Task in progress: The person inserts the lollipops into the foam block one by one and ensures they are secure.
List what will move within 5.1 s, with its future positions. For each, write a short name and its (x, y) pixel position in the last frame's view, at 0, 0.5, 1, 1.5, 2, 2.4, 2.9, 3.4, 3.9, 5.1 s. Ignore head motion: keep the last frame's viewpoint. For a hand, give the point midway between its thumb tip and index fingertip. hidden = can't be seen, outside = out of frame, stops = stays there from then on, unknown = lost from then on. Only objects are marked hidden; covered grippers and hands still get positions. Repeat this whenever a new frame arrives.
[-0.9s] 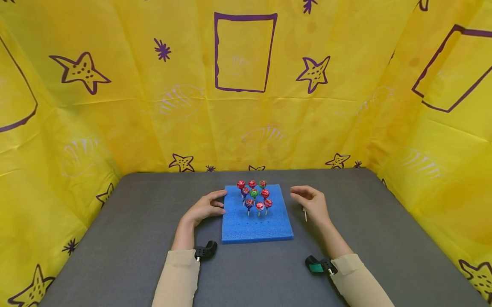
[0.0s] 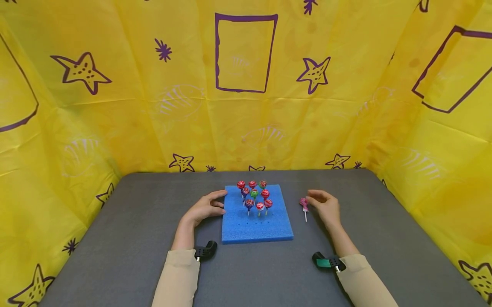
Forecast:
pink wrapped lollipop: (304, 206) (304, 206) (305, 206) (306, 206) (306, 202) (303, 199) (295, 193) (286, 196) (279, 200) (276, 204)
right hand: (306, 196) (302, 199) (301, 201) (301, 200) (303, 196) (301, 193) (294, 191) (285, 193) (276, 198) (273, 203)

